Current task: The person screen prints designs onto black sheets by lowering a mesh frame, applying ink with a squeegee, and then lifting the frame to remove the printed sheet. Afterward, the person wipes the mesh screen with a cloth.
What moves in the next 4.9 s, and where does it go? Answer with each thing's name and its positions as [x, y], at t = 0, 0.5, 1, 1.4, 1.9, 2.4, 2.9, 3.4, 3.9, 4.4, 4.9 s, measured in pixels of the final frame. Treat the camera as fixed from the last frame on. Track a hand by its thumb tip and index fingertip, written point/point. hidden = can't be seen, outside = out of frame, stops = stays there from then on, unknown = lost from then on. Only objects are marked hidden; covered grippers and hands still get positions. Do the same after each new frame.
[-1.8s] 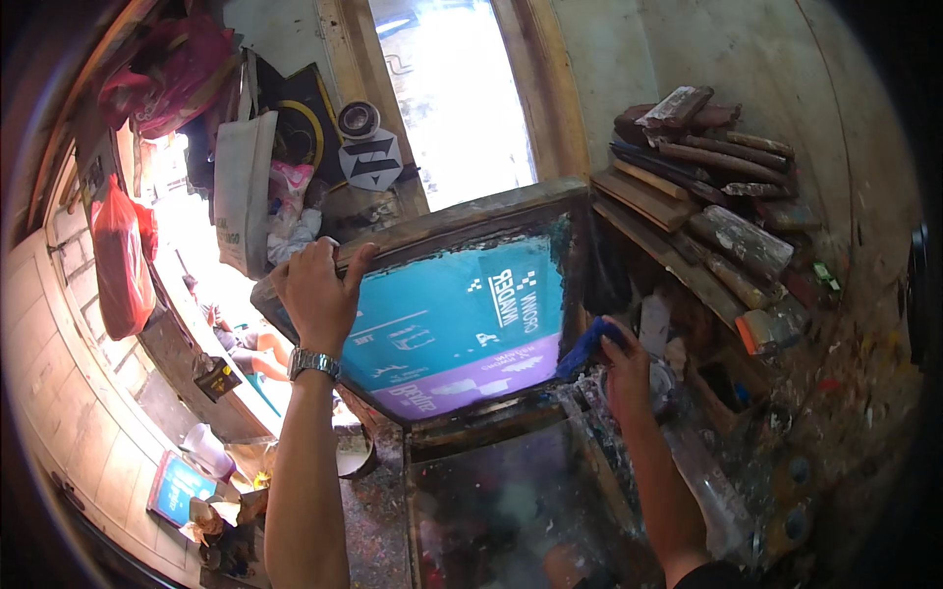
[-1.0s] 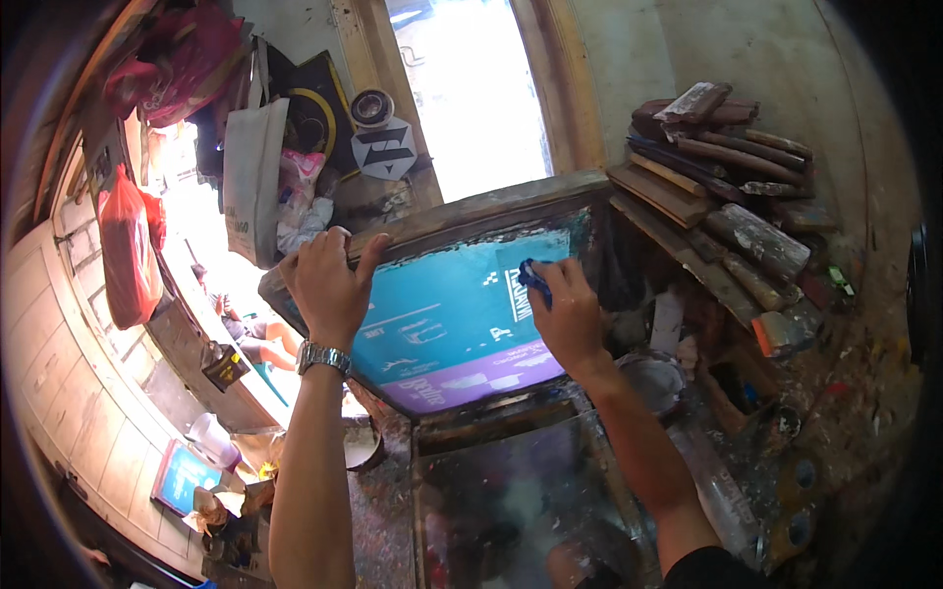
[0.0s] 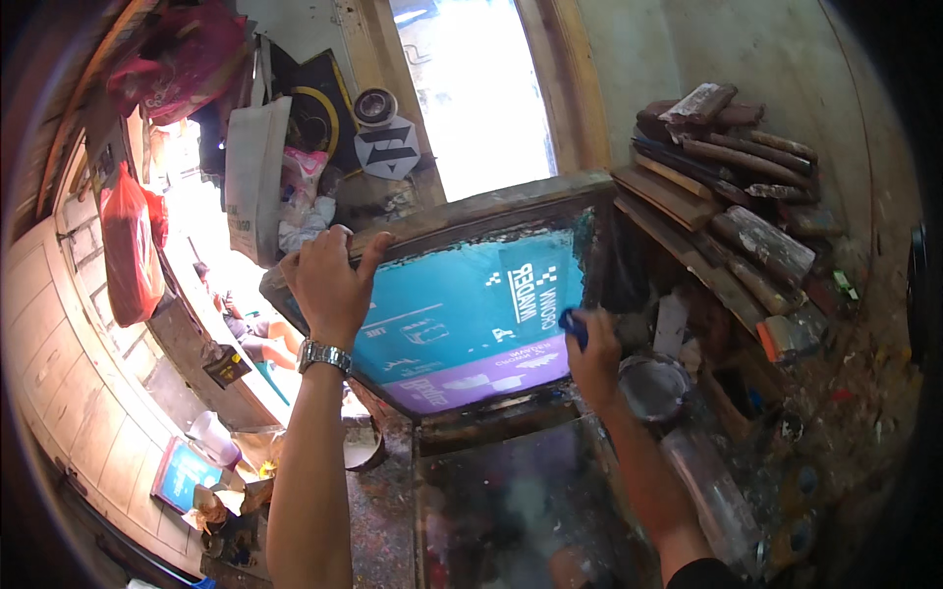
wooden screen printing frame with teal and purple mesh: [463, 312] [461, 309] [463, 307] [460, 308] [453, 311] [459, 323] [515, 526] [512, 535] [509, 532] [500, 531] [532, 512]
small blue cloth: [573, 325] [585, 290] [563, 281] [561, 278] [573, 303] [629, 380] [607, 523] outside outside [473, 554] [405, 498]
left hand: [385, 237]/[343, 247] [385, 238]/[344, 249] [387, 236]/[345, 245] [384, 238]/[343, 247] [378, 241]/[337, 248] [387, 279]/[341, 276] outside outside outside outside outside
right hand: [566, 335]/[569, 318] [581, 292]/[589, 277] [562, 300]/[561, 278] [564, 291]/[563, 271] [575, 309]/[579, 288] [627, 386]/[634, 371] [624, 517]/[609, 503] outside outside [481, 554]/[462, 553] [372, 444]/[363, 426]

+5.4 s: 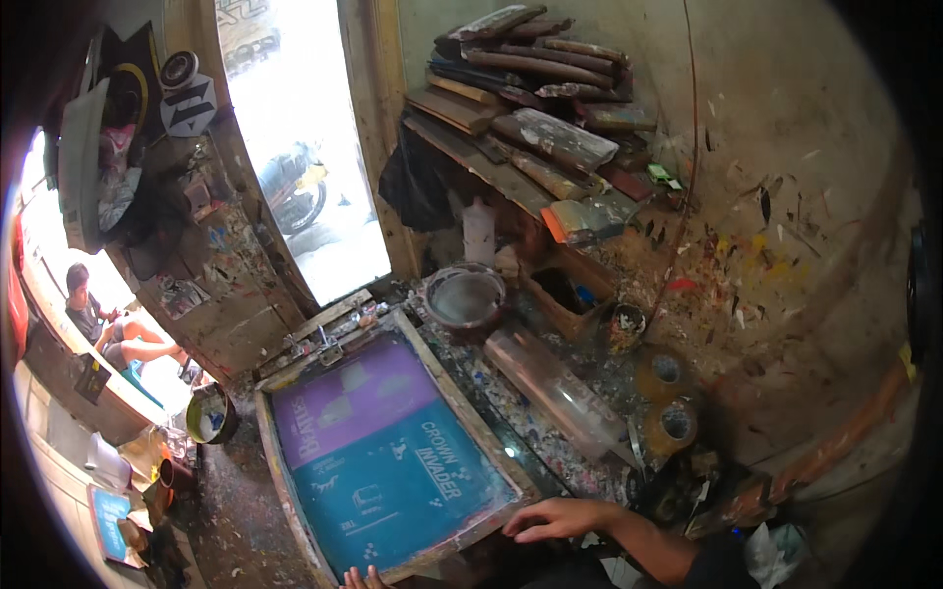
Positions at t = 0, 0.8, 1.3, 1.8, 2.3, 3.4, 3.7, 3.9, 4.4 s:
wooden screen printing frame with teal and purple mesh: [383, 449] [383, 449] [383, 449] [359, 425] [293, 288] [270, 270] [277, 285] [285, 279] [281, 294]
pale pink rag: hidden [505, 219] [521, 222] [644, 442] [466, 498] [504, 514] [429, 426] [386, 377] [458, 564]
left hand: [405, 570]/[373, 562] [398, 588]/[375, 583] [397, 583]/[372, 576] [301, 544]/[282, 533] [200, 308]/[150, 286] [161, 263]/[126, 229] [177, 257]/[134, 253] [186, 262]/[140, 254] [197, 302]/[142, 308]
right hand: [518, 533]/[503, 525] [509, 230]/[512, 228] [549, 205]/[537, 204] [632, 436]/[601, 421] [454, 523]/[434, 488] [484, 535]/[485, 499] [404, 433]/[408, 402] [352, 391]/[352, 365] [450, 588]/[429, 576]

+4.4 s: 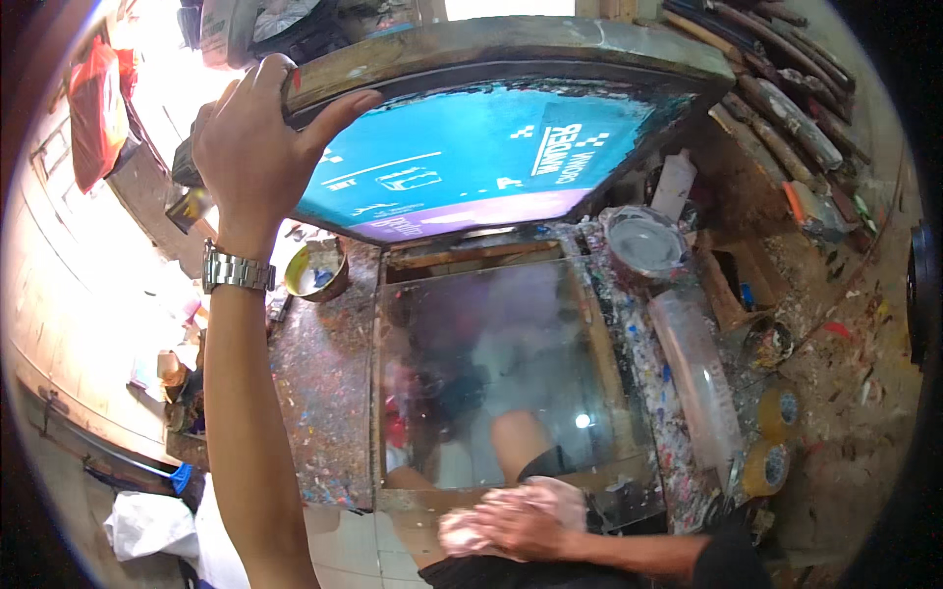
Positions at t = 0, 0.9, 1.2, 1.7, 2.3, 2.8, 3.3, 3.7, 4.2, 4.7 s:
wooden screen printing frame with teal and purple mesh: [464, 155] [493, 324] [494, 371] stops
pale pink rag: [513, 518] [574, 541] [621, 378] [557, 352] [549, 444] [554, 311] [578, 448] [525, 462] [572, 463] [587, 387]
left hand: [387, 97]/[295, 88] [382, 445]/[369, 429] [464, 503]/[449, 491] [481, 516]/[455, 494] [486, 516]/[451, 488] [480, 519]/[451, 486] stops
right hand: [489, 540]/[476, 519] [567, 548]/[571, 528] [614, 329]/[606, 319] [553, 381]/[541, 359] [548, 449]/[549, 431] [566, 333]/[551, 310] [600, 448]/[572, 438] [548, 465]/[516, 469] [591, 464]/[569, 456] [576, 363]/[566, 341]

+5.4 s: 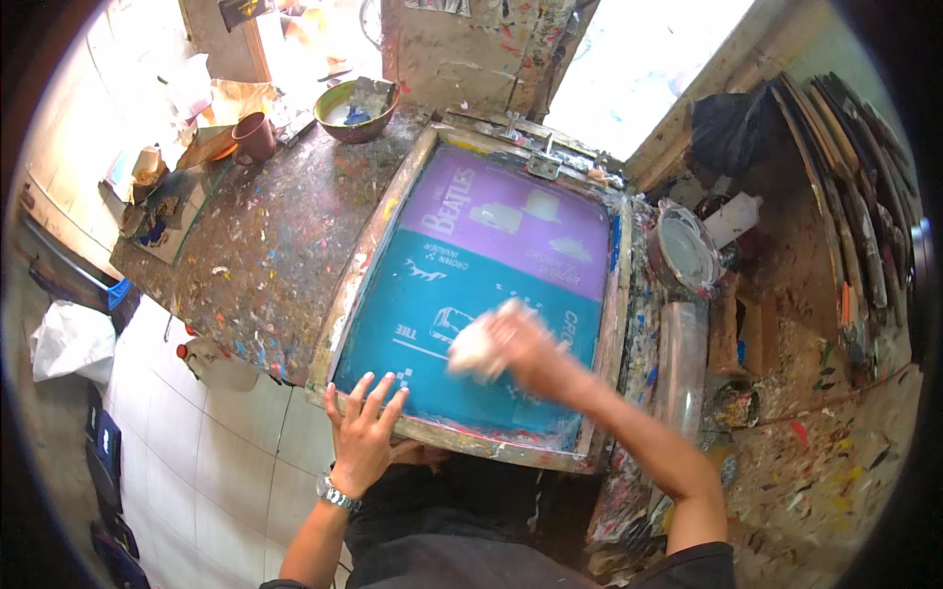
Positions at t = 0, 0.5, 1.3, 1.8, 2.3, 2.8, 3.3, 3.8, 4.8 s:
wooden screen printing frame with teal and purple mesh: [485, 290] [485, 290] [485, 290] [529, 249] [599, 61] [589, 30] [597, 31] [585, 27] [579, 31]
pale pink rag: [486, 343] [504, 408] [648, 356] [614, 307] [587, 271] [591, 314] [738, 172] [603, 34] [650, 55]
left hand: [418, 442]/[404, 394] [413, 441]/[399, 391] [413, 432]/[403, 391] [378, 344]/[333, 269] unknown
right hand: [507, 352]/[491, 342] [525, 393]/[513, 379] [667, 371]/[661, 343] [584, 415]/[618, 379] [573, 265]/[590, 250] [558, 329]/[570, 302] [713, 162]/[730, 158] [600, 27]/[613, 15] [641, 47]/[659, 40]

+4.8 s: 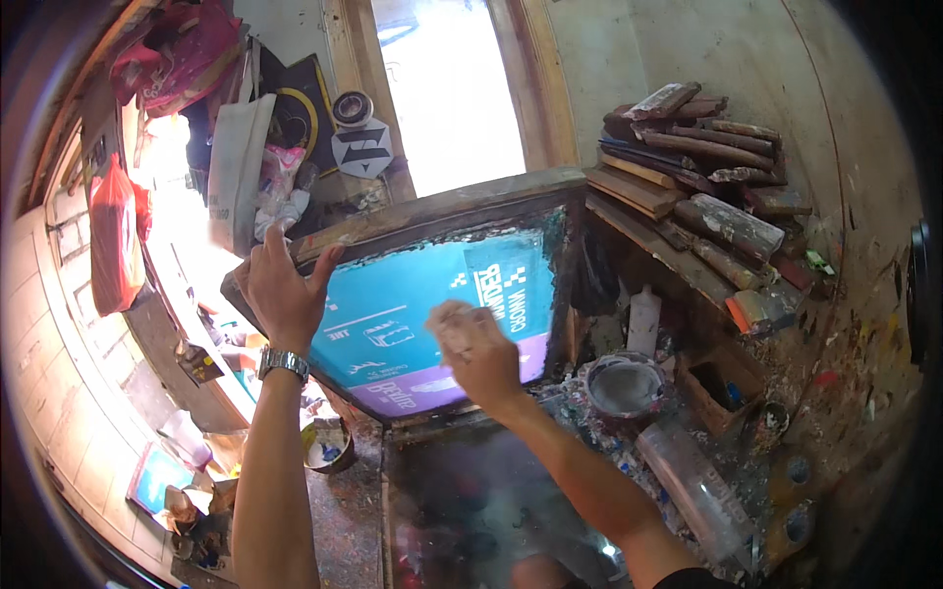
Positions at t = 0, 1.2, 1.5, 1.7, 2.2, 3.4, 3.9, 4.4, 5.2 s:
wooden screen printing frame with teal and purple mesh: [432, 306] [431, 315] [426, 314] [427, 316] [431, 314] [434, 314] [434, 314] [433, 317] [455, 362]
pale pink rag: [460, 330] [546, 340] [425, 348] [535, 296] [515, 359] [583, 245] [610, 300] [584, 309] [638, 495]
left hand: [340, 243]/[284, 222] [339, 258]/[281, 238] [333, 260]/[280, 236] [341, 260]/[284, 239] [340, 261]/[284, 240] [341, 249]/[288, 233] [336, 253]/[282, 236] [340, 257]/[287, 239] [350, 397]/[287, 360]
right hand: [450, 331]/[458, 311] [534, 332]/[545, 319] [442, 361]/[435, 341] [532, 293]/[533, 280] [495, 366]/[501, 347] [556, 259]/[578, 237] [594, 296]/[605, 284] [567, 309]/[574, 297] [644, 475]/[654, 459]

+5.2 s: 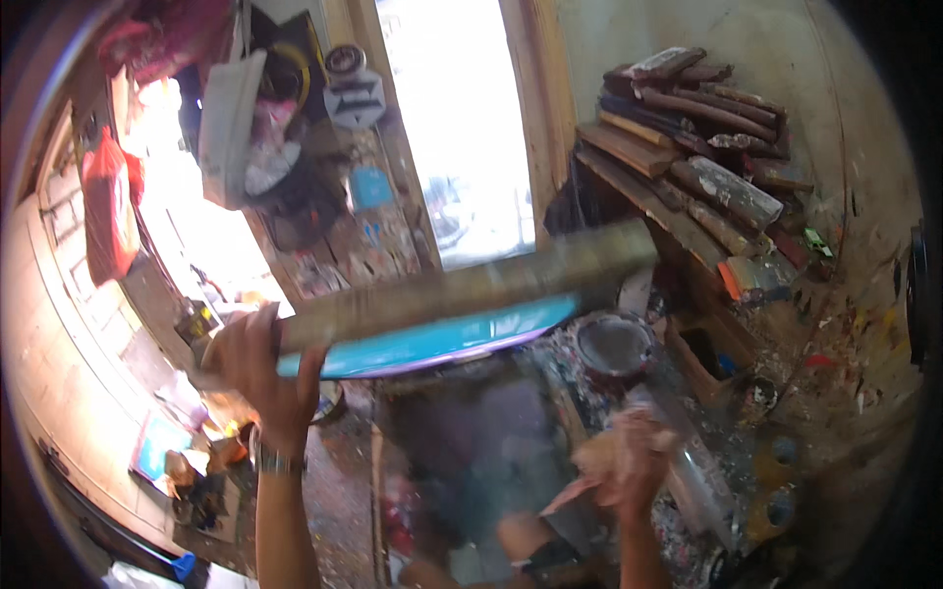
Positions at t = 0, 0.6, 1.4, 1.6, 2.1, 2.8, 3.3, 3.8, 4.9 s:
wooden screen printing frame with teal and purple mesh: [435, 321] [481, 487] [484, 486] [481, 489] [481, 488] [483, 487] [468, 413] [363, 312] [411, 258]
pale pink rag: [611, 459] [547, 442] [547, 474] [558, 500] [539, 466] [671, 514] [522, 544] [504, 491] [526, 298]
left hand: [330, 355]/[271, 322] outside outside outside outside/[439, 588] outside [340, 464]/[274, 400] [266, 223]/[253, 208] [305, 178]/[270, 178]
right hand: [618, 440]/[627, 424] [542, 459]/[530, 438] [531, 481]/[522, 459] [550, 531]/[531, 507] [531, 467]/[527, 457] [686, 502]/[676, 496] [501, 564]/[489, 534] [480, 514]/[472, 489] [510, 315]/[527, 293]

